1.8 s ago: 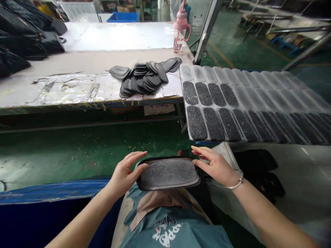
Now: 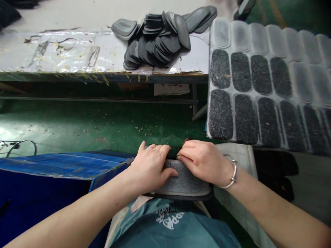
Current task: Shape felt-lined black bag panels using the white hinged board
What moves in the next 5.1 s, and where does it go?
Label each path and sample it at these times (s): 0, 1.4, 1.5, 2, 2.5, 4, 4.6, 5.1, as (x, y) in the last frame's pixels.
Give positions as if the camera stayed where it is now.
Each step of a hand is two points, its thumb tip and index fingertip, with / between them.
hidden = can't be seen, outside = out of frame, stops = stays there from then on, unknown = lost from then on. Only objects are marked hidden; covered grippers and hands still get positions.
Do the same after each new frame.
black bag with grey felt-lined oval panel: (176, 179) (176, 180) (177, 180) (178, 180) (182, 179) (181, 181) (170, 180) (166, 181)
left hand: (175, 170)/(171, 154) (160, 167)/(176, 165) (161, 167)/(176, 164) (163, 172)/(173, 162) (165, 175)/(179, 163) (169, 174)/(184, 162) (147, 163)/(156, 156) (142, 166)/(154, 161)
right hand: (180, 156)/(181, 160) (193, 166)/(181, 164) (193, 167)/(181, 164) (198, 168)/(184, 164) (206, 170)/(194, 163) (197, 173)/(188, 165) (176, 164)/(163, 160) (180, 166)/(163, 160)

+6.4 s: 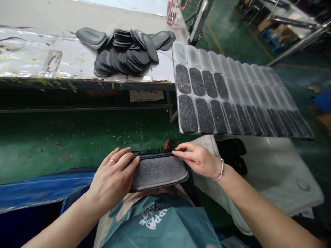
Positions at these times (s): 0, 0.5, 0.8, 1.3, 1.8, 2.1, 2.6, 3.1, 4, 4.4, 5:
left hand: (133, 168)/(140, 160) (128, 169)/(143, 158) (132, 168)/(145, 159) (143, 168)/(154, 157) (146, 192)/(146, 191) (147, 192)/(146, 194) (148, 193)/(149, 195) (150, 189)/(149, 192) (154, 184)/(149, 192) (153, 184)/(149, 190) (151, 196)/(159, 186)
right hand: (185, 155)/(174, 153) (185, 159)/(172, 155) (179, 158)/(168, 154) (175, 162)/(164, 157) (170, 190)/(171, 188) (168, 187)/(170, 189) (170, 189)/(171, 191) (171, 186)/(172, 189) (170, 182)/(173, 186) stops

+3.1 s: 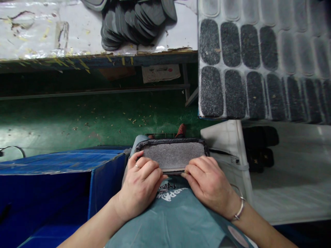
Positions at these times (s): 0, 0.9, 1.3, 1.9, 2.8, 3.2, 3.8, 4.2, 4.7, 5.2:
left hand: (164, 174)/(163, 176) (168, 169)/(163, 176) (167, 169)/(162, 175) (165, 180)/(173, 172) (164, 183)/(174, 169) (166, 180)/(174, 169) (164, 180)/(177, 168) stops
right hand: (185, 173)/(187, 176) (184, 169)/(188, 174) (184, 168)/(187, 172) (184, 168)/(186, 173) (194, 166)/(195, 170) (194, 165)/(198, 165) (192, 165)/(201, 160) (203, 166)/(205, 168) (203, 164)/(206, 168) (196, 165)/(201, 163)

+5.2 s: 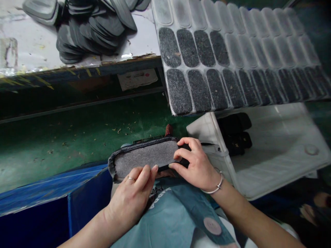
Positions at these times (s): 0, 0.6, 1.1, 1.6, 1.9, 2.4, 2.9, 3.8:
left hand: (146, 183)/(155, 168) (146, 183)/(155, 168) (145, 182)/(155, 168) (146, 183)/(158, 167) (112, 187)/(114, 180) (123, 181)/(121, 183) (122, 179)/(121, 185) (129, 181)/(131, 182)
right hand: (173, 163)/(176, 160) (186, 165)/(186, 154) (181, 161)/(181, 164) (183, 165)/(183, 161) (155, 179)/(153, 177) (137, 175)/(144, 176) (139, 173)/(142, 172) (137, 172)/(141, 166)

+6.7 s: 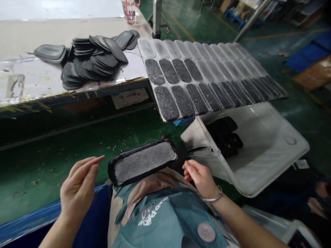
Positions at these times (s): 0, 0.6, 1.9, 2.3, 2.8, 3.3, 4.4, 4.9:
left hand: (103, 163)/(110, 153) (169, 173)/(171, 168) (152, 164)/(160, 160) (138, 161)/(149, 151) (139, 161)/(151, 152) (144, 168)/(151, 152) (142, 160)/(154, 152) (145, 159)/(153, 151)
right hand: (185, 163)/(183, 172) (177, 158)/(181, 170) (179, 154)/(173, 147) (176, 155)/(172, 149) (178, 154)/(174, 150) (176, 153)/(174, 145) (176, 151)/(174, 142) (171, 163)/(172, 146)

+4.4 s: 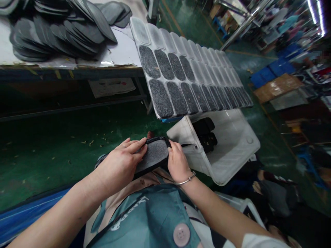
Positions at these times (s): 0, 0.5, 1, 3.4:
right hand: (171, 149)/(168, 140) (166, 160)/(166, 143) (170, 157)/(164, 145) (168, 143)/(163, 147)

